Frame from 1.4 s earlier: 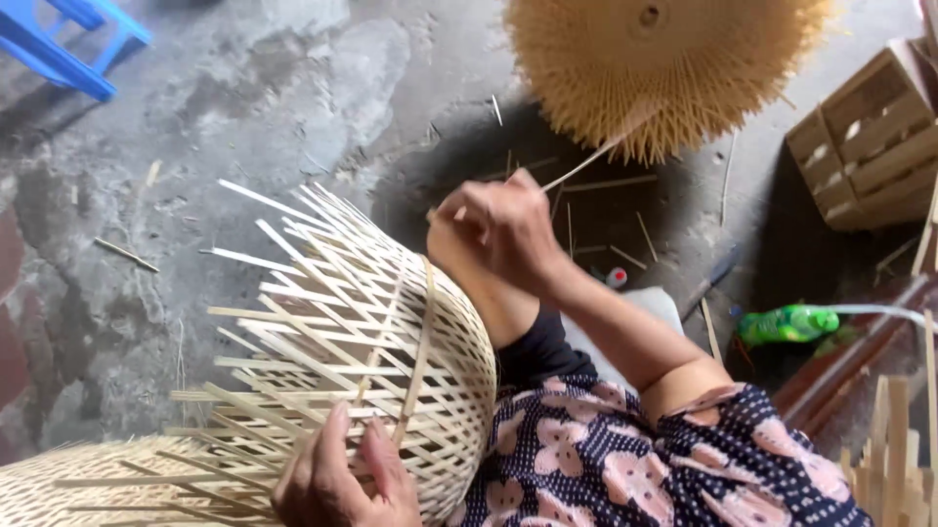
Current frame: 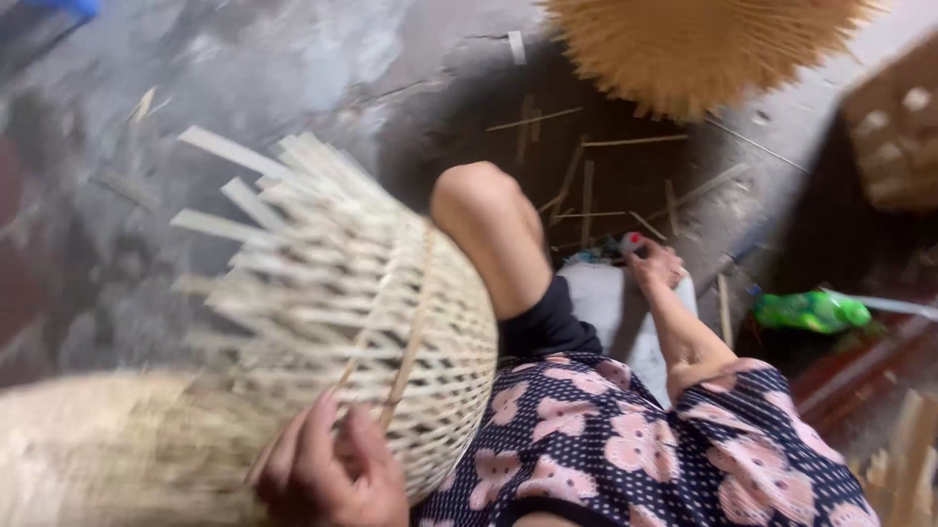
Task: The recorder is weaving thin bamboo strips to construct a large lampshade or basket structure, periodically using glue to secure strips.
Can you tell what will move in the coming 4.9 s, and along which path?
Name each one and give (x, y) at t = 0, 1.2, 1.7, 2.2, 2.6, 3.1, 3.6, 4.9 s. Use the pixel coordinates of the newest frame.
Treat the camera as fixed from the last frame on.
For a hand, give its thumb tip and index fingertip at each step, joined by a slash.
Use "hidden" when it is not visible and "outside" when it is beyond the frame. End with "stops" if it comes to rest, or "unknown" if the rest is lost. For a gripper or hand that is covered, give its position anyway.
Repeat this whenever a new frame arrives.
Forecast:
woven bamboo lampshade on wooden mold: (366, 351) (300, 412) (299, 405) (301, 409) (315, 381) (334, 323) (314, 390) (405, 324)
small glue bottle with red nozzle: (633, 244) (451, 304) (451, 312) (460, 300) (620, 125) (668, 222) hidden hidden
left hand: (342, 403)/(319, 405) (379, 412)/(315, 430) (387, 412)/(324, 424) (387, 410)/(326, 429) (378, 407)/(339, 411) (330, 410)/(292, 413) (328, 429)/(272, 434) (273, 441)/(284, 389)
right hand: (625, 255)/(641, 242) (435, 334)/(374, 325) (430, 367)/(360, 370) (437, 333)/(387, 313) (595, 151)/(618, 122) (656, 223)/(665, 209) (667, 210)/(697, 192) (363, 179)/(350, 172)

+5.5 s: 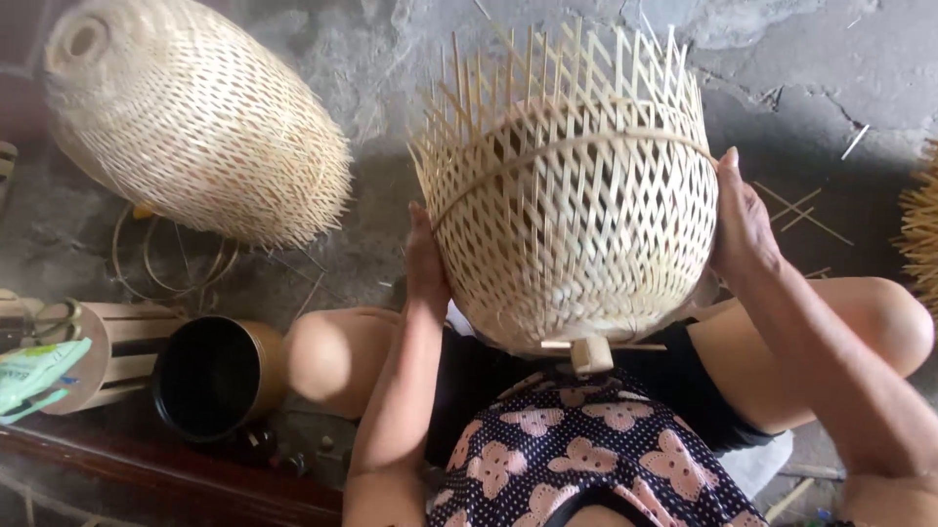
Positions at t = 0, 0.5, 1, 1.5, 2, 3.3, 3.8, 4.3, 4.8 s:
woven bamboo lampshade on wooden mold: (569, 212) (560, 199) (570, 204) (578, 194) (578, 185) (599, 143) (557, 149) (566, 149) (564, 153)
left hand: (410, 206)/(453, 196) (436, 178)/(470, 182) (453, 165)/(479, 172) (464, 167)/(481, 171) (452, 168)/(478, 168) (467, 170)/(474, 158) (463, 168)/(475, 162) stops
right hand: (736, 156)/(685, 168) (682, 136)/(645, 155) (680, 145)/(650, 170) (698, 134)/(671, 160) (689, 162)/(683, 159) (753, 114)/(760, 109) (529, 200)/(525, 194) (534, 190)/(538, 181) (524, 221)/(523, 207)

